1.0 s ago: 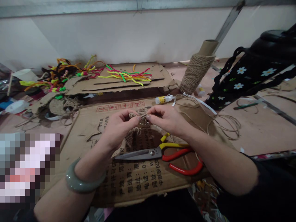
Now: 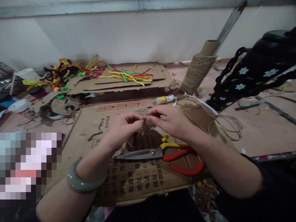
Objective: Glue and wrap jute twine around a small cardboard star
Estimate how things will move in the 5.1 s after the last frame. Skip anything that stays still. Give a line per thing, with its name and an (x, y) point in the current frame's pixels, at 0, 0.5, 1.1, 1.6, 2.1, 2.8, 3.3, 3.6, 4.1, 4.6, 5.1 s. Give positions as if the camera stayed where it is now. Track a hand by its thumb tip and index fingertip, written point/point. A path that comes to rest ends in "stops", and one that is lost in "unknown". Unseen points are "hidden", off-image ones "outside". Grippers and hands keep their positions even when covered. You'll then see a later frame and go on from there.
left hand: (147, 122)/(145, 123) (144, 117)/(141, 117) (144, 115)/(141, 116) (143, 113)/(142, 116) (142, 114)/(140, 117) (141, 114)/(139, 115) (142, 116)/(141, 117) (144, 116)/(142, 117) (141, 112)/(142, 119) (149, 123)/(146, 122) (149, 123)/(148, 122)
right hand: (147, 118)/(146, 118) (147, 119)/(144, 117) (148, 119)/(146, 117) (149, 119)/(144, 117) (149, 120)/(145, 119) (150, 117)/(148, 118) (151, 116)/(149, 110) (151, 117)/(147, 116) (151, 119)/(147, 118) stops

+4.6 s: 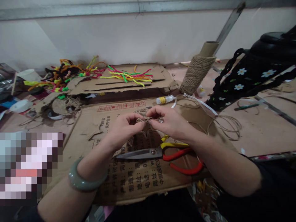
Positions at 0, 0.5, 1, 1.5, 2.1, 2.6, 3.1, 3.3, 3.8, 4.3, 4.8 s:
twine-wrapped cardboard star ornament: (142, 122) (143, 122) (139, 125) (140, 123) (141, 118) (141, 120) (141, 124) (142, 125) (149, 127) (149, 122) (148, 121)
left hand: (149, 122)/(146, 122) (149, 123)/(148, 122) (136, 106)/(138, 112) (128, 104)/(129, 109) (130, 108)/(128, 111) (128, 106)/(128, 107) (131, 102)/(133, 104) (151, 113)/(148, 117) (150, 127)/(149, 131) (151, 124)/(151, 126) (148, 120)/(147, 122)
right hand: (151, 120)/(146, 119) (151, 121)/(146, 118) (152, 118)/(149, 113) (153, 115)/(151, 110) (156, 107)/(155, 101) (155, 108)/(154, 102) (153, 114)/(150, 108) (155, 119)/(148, 110) (153, 123)/(146, 115) (150, 115)/(149, 112) (156, 110)/(153, 111)

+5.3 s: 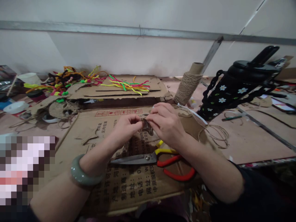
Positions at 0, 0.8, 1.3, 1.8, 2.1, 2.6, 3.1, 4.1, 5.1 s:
left hand: (144, 124)/(144, 126) (147, 123)/(146, 123) (147, 119)/(146, 123) (143, 118)/(143, 121) (144, 118)/(144, 121) (147, 118)/(148, 120) (146, 120)/(146, 121) (144, 118)/(142, 121) (146, 127)/(145, 129)
right hand: (148, 119)/(147, 122) (148, 120)/(146, 122) (149, 119)/(146, 121) (148, 120)/(147, 114) (149, 119)/(147, 111) (149, 119)/(148, 115) (149, 120)/(146, 116) (146, 121)/(144, 113) (151, 127)/(141, 120)

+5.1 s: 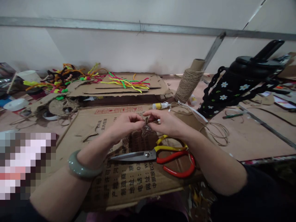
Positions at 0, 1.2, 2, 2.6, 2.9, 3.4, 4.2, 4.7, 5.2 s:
twine-wrapped cardboard star ornament: (144, 128) (141, 123) (142, 122) (143, 122) stops
left hand: (146, 124)/(144, 126) (140, 120)/(140, 120) (142, 118)/(141, 119) (144, 117)/(143, 118) (145, 117)/(143, 118) (146, 118)/(144, 119) (147, 118)/(145, 119) (147, 115)/(147, 119) (148, 118)/(146, 121)
right hand: (151, 124)/(140, 117) (152, 116)/(152, 116) (151, 115)/(150, 116) (150, 117)/(149, 120) (149, 117)/(149, 118) (151, 116)/(152, 119) (148, 117)/(147, 120) (149, 118)/(147, 118) (149, 119)/(149, 121)

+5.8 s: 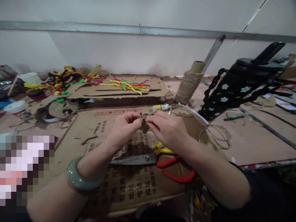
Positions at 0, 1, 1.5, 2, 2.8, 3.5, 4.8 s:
left hand: (144, 121)/(142, 124) (152, 126)/(150, 125) (150, 125)/(148, 124) (146, 121)/(142, 123) (146, 123)/(141, 125) (144, 122)/(139, 125) (150, 124)/(147, 126)
right hand: (148, 122)/(148, 124) (151, 122)/(149, 124) (150, 121)/(147, 122) (148, 117)/(144, 117) (146, 125)/(142, 114) (151, 118)/(151, 121) (151, 121)/(147, 121)

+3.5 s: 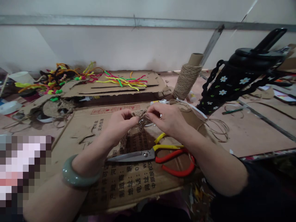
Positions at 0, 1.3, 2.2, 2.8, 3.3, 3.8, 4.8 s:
left hand: (141, 119)/(137, 122) (147, 120)/(144, 122) (143, 121)/(141, 120) (143, 125)/(143, 124) stops
right hand: (148, 114)/(149, 117) (148, 117)/(144, 117) (150, 113)/(148, 113) (146, 118)/(144, 117) stops

